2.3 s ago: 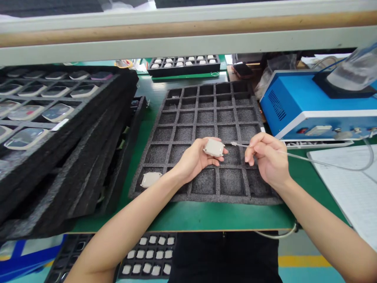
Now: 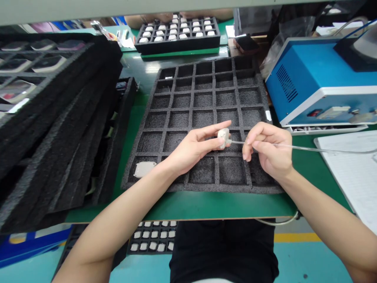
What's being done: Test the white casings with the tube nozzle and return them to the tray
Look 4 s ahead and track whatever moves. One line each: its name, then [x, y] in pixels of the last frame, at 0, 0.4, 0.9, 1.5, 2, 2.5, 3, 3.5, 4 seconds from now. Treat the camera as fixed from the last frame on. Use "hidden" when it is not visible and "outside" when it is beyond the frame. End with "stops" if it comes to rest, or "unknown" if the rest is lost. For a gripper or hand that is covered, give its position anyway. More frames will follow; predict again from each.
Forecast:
clear tube with nozzle: [293, 147] [294, 147] [295, 147] [303, 144] stops

